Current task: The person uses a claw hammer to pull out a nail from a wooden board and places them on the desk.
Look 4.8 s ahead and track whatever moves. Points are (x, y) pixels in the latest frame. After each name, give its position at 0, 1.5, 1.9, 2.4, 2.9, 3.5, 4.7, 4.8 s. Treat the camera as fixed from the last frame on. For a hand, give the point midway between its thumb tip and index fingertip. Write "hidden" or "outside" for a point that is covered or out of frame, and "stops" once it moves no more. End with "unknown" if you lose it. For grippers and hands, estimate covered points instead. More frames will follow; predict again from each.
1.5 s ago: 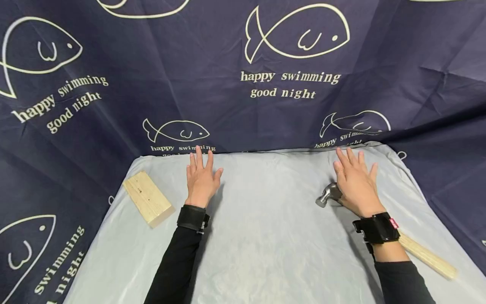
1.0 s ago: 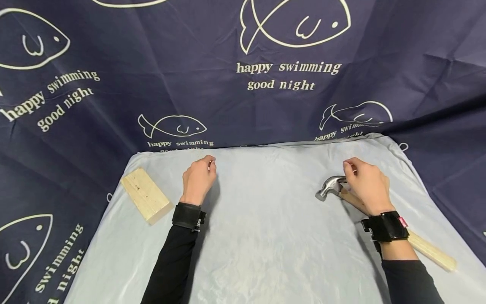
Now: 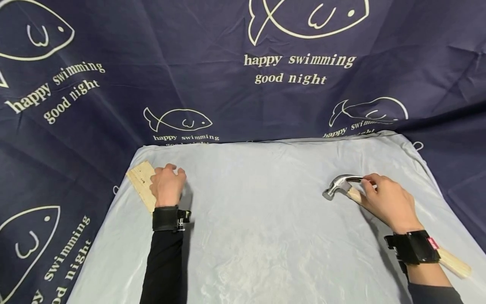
claw hammer with wooden handle: (389, 219) (388, 217) (388, 218) (387, 217) (380, 212) (369, 206) (351, 202) (350, 202)
wooden board: (149, 188) (152, 186) (159, 183) (181, 178) (202, 177) (247, 183) (272, 194) (271, 194)
small metal nail: (143, 181) hidden hidden hidden hidden (244, 177) (270, 186) (269, 185)
left hand: (173, 168) (150, 180) (154, 180) (176, 176) (199, 175) (241, 187) (267, 197) (269, 197)
right hand: (363, 179) (359, 201) (360, 206) (359, 204) (354, 197) (342, 194) (324, 194) (322, 194)

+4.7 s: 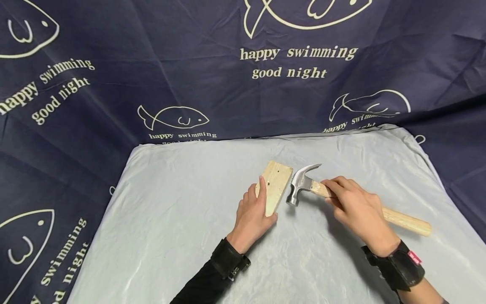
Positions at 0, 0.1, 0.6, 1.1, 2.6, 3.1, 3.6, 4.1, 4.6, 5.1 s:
claw hammer with wooden handle: (353, 201) (352, 200) (344, 202) (338, 204) (326, 186) (319, 175) (319, 163) (322, 168) (328, 169) (332, 167)
left hand: (267, 195) (268, 196) (262, 182) (277, 182) (272, 186) (265, 181) (260, 173) (262, 176) (267, 181) (269, 182)
right hand: (325, 192) (323, 192) (313, 194) (306, 196) (297, 194) (315, 190) (317, 183) (322, 173) (326, 169) (324, 166)

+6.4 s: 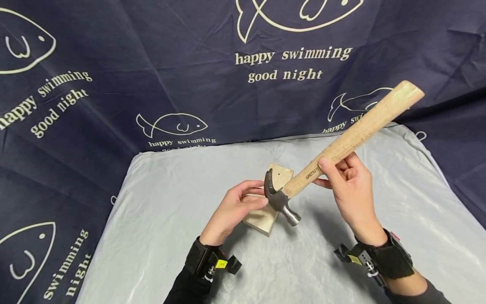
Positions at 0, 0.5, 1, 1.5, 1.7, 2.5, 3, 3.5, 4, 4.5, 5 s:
claw hammer with wooden handle: (336, 152) (314, 144) (284, 143) (270, 144) (264, 145) (252, 145) (249, 142) (253, 140) (263, 138) (273, 140) (285, 140)
left hand: (264, 194) (253, 214) (249, 221) (250, 220) (250, 219) (250, 219) (250, 215) (250, 207) (250, 209) (249, 214) (250, 215)
right hand: (322, 158) (302, 163) (279, 159) (268, 160) (264, 161) (248, 155) (245, 152) (251, 154) (260, 153) (269, 155) (279, 158)

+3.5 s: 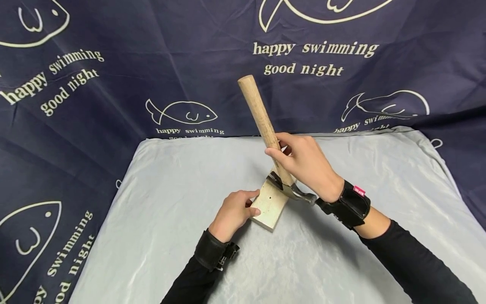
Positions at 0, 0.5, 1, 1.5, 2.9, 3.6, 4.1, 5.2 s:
claw hammer with wooden handle: (268, 135) (278, 134) (289, 136) (301, 137) (312, 127) (318, 130) (319, 132) (312, 138)
small metal nail: (275, 179) (276, 179) (277, 179) (278, 178) (276, 171) (278, 174) (278, 174) (266, 185)
left hand: (258, 203) (257, 205) (256, 209) (257, 211) (256, 211) (256, 210) (258, 211) (268, 189)
right hand: (264, 149) (274, 149) (284, 151) (294, 155) (301, 145) (306, 150) (307, 150) (300, 157)

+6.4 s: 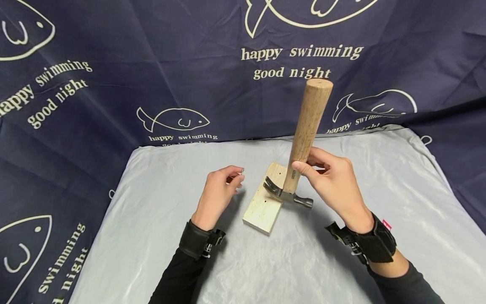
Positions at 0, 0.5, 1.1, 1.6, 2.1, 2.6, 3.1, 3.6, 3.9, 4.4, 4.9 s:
claw hammer with wooden handle: (303, 144) (309, 143) (310, 144) (309, 143) (310, 142) (309, 143) (307, 143) (293, 151) (281, 156) (279, 158) (273, 154)
small metal nail: (241, 174) (212, 173) (194, 187) (211, 193) (215, 194) hidden hidden hidden hidden (213, 198) (213, 198)
left hand: (241, 174) (211, 174) (189, 187) (207, 195) (212, 197) (213, 196) (219, 183) (250, 167) (267, 167) (275, 180) (273, 179)
right hand: (292, 160) (297, 162) (298, 163) (297, 163) (298, 162) (298, 162) (296, 163) (284, 170) (274, 175) (271, 175) (268, 174)

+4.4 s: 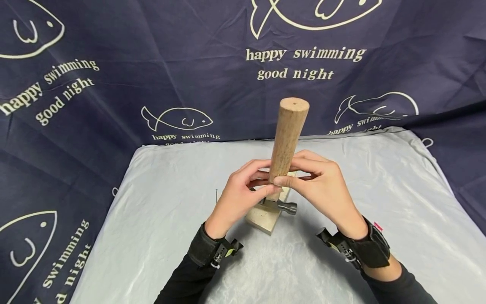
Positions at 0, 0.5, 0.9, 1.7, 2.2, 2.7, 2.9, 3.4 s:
claw hammer with wooden handle: (283, 157) (277, 153) (273, 155) (243, 159) (219, 172) (201, 182) (199, 188) (200, 195)
left hand: (278, 178) (276, 178) (271, 178) (245, 174) (220, 178) (202, 186) (200, 189) (201, 197)
right hand: (274, 173) (271, 172) (267, 173) (280, 165) (284, 167) (293, 163) (302, 160) (314, 164)

